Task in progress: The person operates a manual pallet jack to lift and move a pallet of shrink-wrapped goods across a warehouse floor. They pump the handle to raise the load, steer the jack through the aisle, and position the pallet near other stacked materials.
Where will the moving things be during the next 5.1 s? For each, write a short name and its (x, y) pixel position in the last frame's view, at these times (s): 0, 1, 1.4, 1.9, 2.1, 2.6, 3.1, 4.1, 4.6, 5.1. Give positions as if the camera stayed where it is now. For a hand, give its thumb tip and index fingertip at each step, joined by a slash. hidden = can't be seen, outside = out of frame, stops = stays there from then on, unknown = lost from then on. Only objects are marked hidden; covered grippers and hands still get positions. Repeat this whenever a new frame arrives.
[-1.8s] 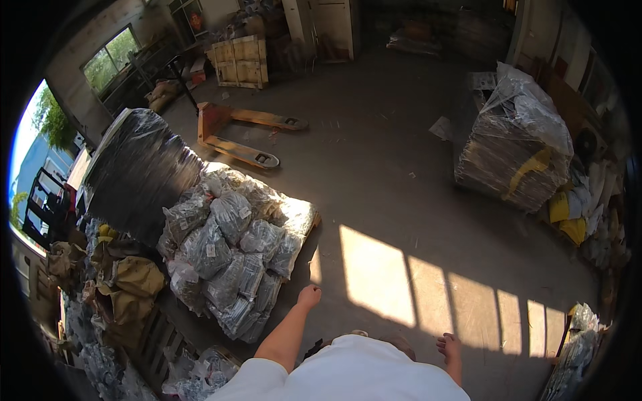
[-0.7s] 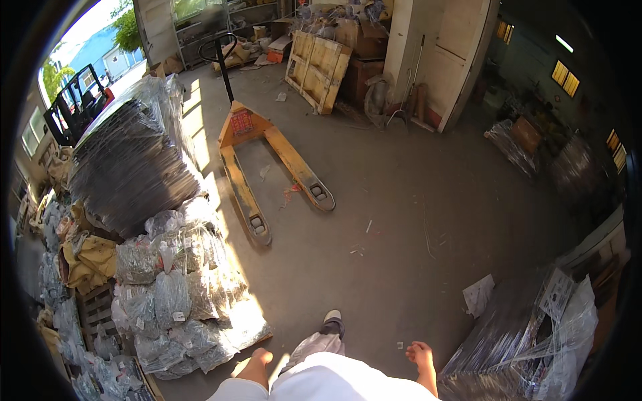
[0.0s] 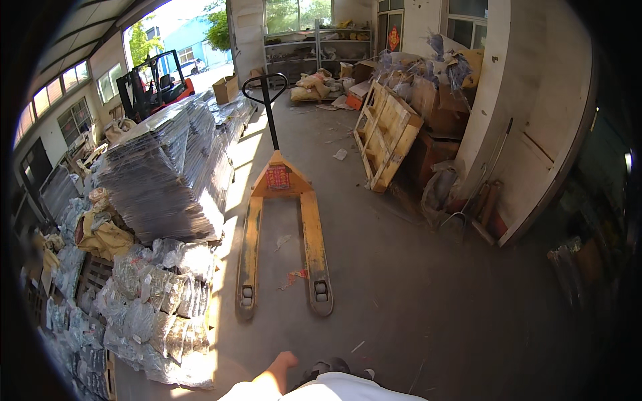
orange manual pallet jack: (279, 180) (279, 180) (279, 180) (279, 180) (279, 180) (284, 168) (289, 165) (297, 161) (299, 152) (306, 144)
left hand: (297, 359)/(294, 360) (354, 207)/(353, 210) (345, 234)/(344, 239) (311, 162)/(309, 166) (297, 118)/(289, 119) (288, 92)/(284, 95) (289, 90)/(289, 94) (319, 99)/(318, 100) (334, 98)/(334, 99) (336, 92)/(336, 91)
right hand: (422, 397)/(417, 400) (444, 237)/(442, 240) (408, 155)/(407, 157) (378, 141)/(378, 145) (369, 139)/(369, 142) (286, 106)/(285, 109) (261, 78)/(256, 80) (305, 81)/(304, 82) (315, 84)/(315, 85) (313, 79)/(314, 80)

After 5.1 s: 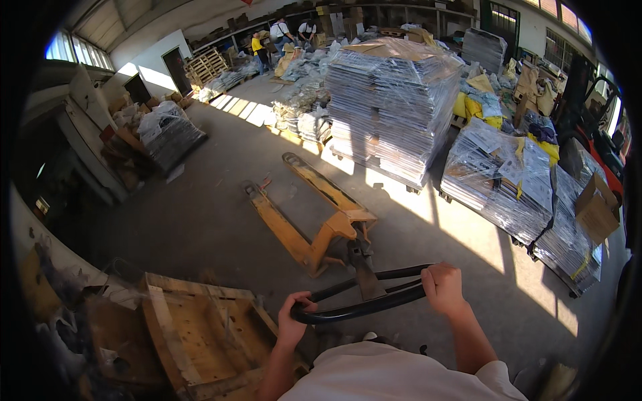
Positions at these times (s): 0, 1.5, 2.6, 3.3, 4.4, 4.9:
orange manual pallet jack: (334, 233) (340, 255) stops
left hand: (315, 306)/(307, 295) (351, 159)/(344, 163) (360, 158)/(353, 159) stops
right hand: (422, 271)/(428, 283) (381, 159)/(388, 176) (391, 153)/(394, 166) stops

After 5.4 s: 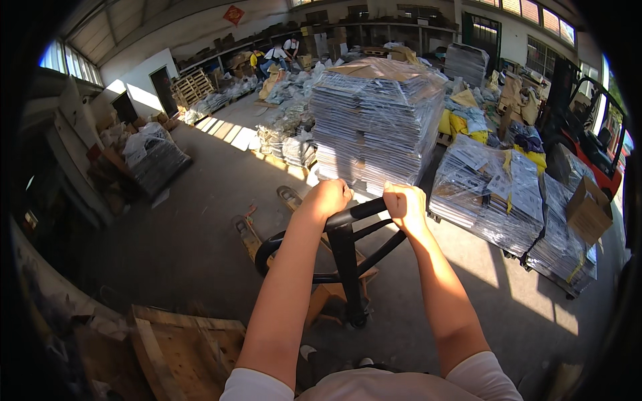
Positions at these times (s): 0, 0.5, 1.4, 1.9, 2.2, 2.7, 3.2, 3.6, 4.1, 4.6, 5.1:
orange manual pallet jack: (333, 288) (332, 288) (333, 286) (328, 284) (346, 279) (357, 284) (355, 277) (331, 288) stops
left hand: (352, 191)/(344, 192) (351, 191)/(345, 193) (353, 190)/(347, 193) (356, 188)/(350, 189) (348, 187)/(342, 189) (337, 187)/(332, 189) (345, 190)/(340, 193) (351, 191)/(344, 193) (355, 190)/(349, 192) stops
right hand: (387, 184)/(393, 200) (387, 185)/(393, 200) (390, 182)/(395, 197) (393, 182)/(398, 197) (383, 185)/(387, 198) (375, 186)/(376, 198) (380, 187)/(383, 202) (388, 183)/(392, 199) stops

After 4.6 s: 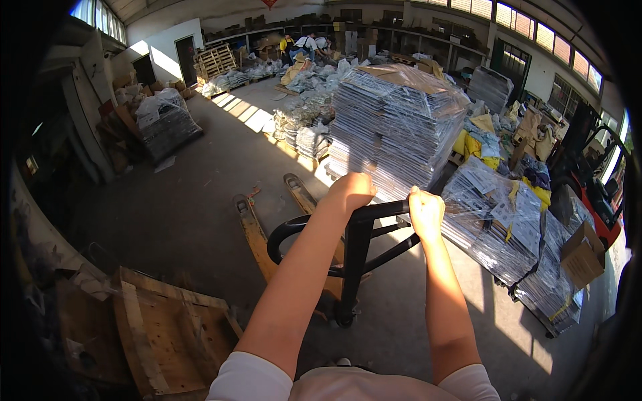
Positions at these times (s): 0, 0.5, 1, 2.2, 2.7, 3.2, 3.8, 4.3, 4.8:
orange manual pallet jack: (336, 285) (336, 285) (339, 281) (359, 285) (359, 288) (358, 288) (358, 286) (351, 289) (312, 302)
left hand: (375, 187)/(366, 190) (375, 187)/(366, 189) (373, 187)/(365, 188) (352, 180)/(344, 180) (347, 178)/(341, 178) (344, 178)/(340, 178) (343, 178)/(339, 179) (334, 167)/(329, 172) (376, 193)/(374, 190)
right hand: (413, 188)/(414, 204) (413, 188)/(415, 204) (411, 188)/(411, 203) (396, 185)/(395, 202) (395, 184)/(393, 198) (394, 183)/(393, 198) (395, 184)/(394, 200) (394, 178)/(393, 195) (425, 186)/(423, 199)

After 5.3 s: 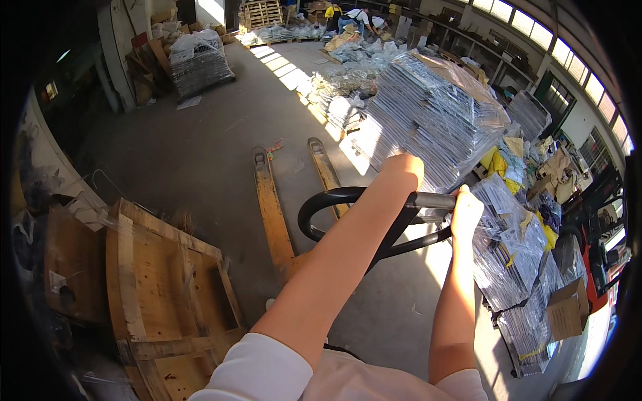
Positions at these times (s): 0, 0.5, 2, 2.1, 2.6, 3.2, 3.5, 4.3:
orange manual pallet jack: (336, 263) (364, 260) (359, 262) (354, 264) (350, 264) (350, 264) (348, 265) (378, 267)
left hand: (411, 175)/(408, 175) (407, 172)/(398, 170) (406, 174)/(396, 173) (406, 175)/(396, 174) (407, 175)/(397, 174) (411, 176)/(400, 174) (410, 178)/(400, 177) (393, 166)/(385, 162)
right hand: (460, 186)/(451, 195) (448, 187)/(446, 196) (451, 186)/(446, 197) (452, 186)/(447, 198) (454, 185)/(448, 198) (455, 185)/(450, 197) (455, 185)/(449, 196) (439, 179)/(432, 192)

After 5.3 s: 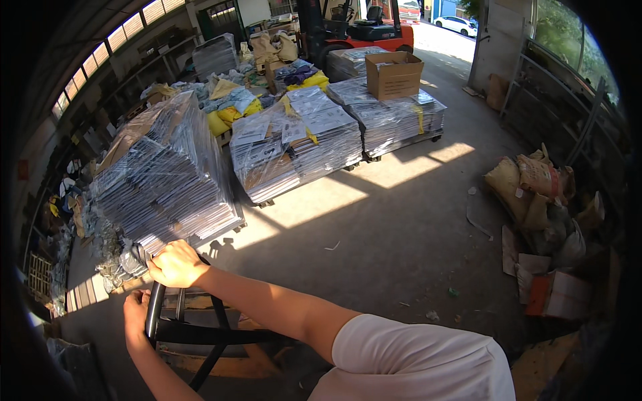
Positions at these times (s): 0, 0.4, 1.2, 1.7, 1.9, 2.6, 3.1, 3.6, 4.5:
orange manual pallet jack: (241, 337) (241, 335) (241, 335) (241, 336) (242, 334) (243, 333) (225, 340) (227, 359) (230, 357)
left hand: (145, 291)/(145, 294) (146, 291)/(146, 292) (146, 291)/(147, 292) (148, 289)/(147, 292) (148, 290)/(148, 293) (149, 289)/(148, 292) (158, 284)/(156, 287) (160, 281)/(161, 286) (163, 277)/(164, 281)
right hand: (154, 262)/(169, 269) (155, 262)/(170, 267) (155, 263)/(171, 268) (154, 261)/(170, 269) (155, 262)/(169, 269) (155, 262)/(170, 270) (162, 257)/(174, 262) (161, 252)/(178, 257) (160, 251)/(177, 256)

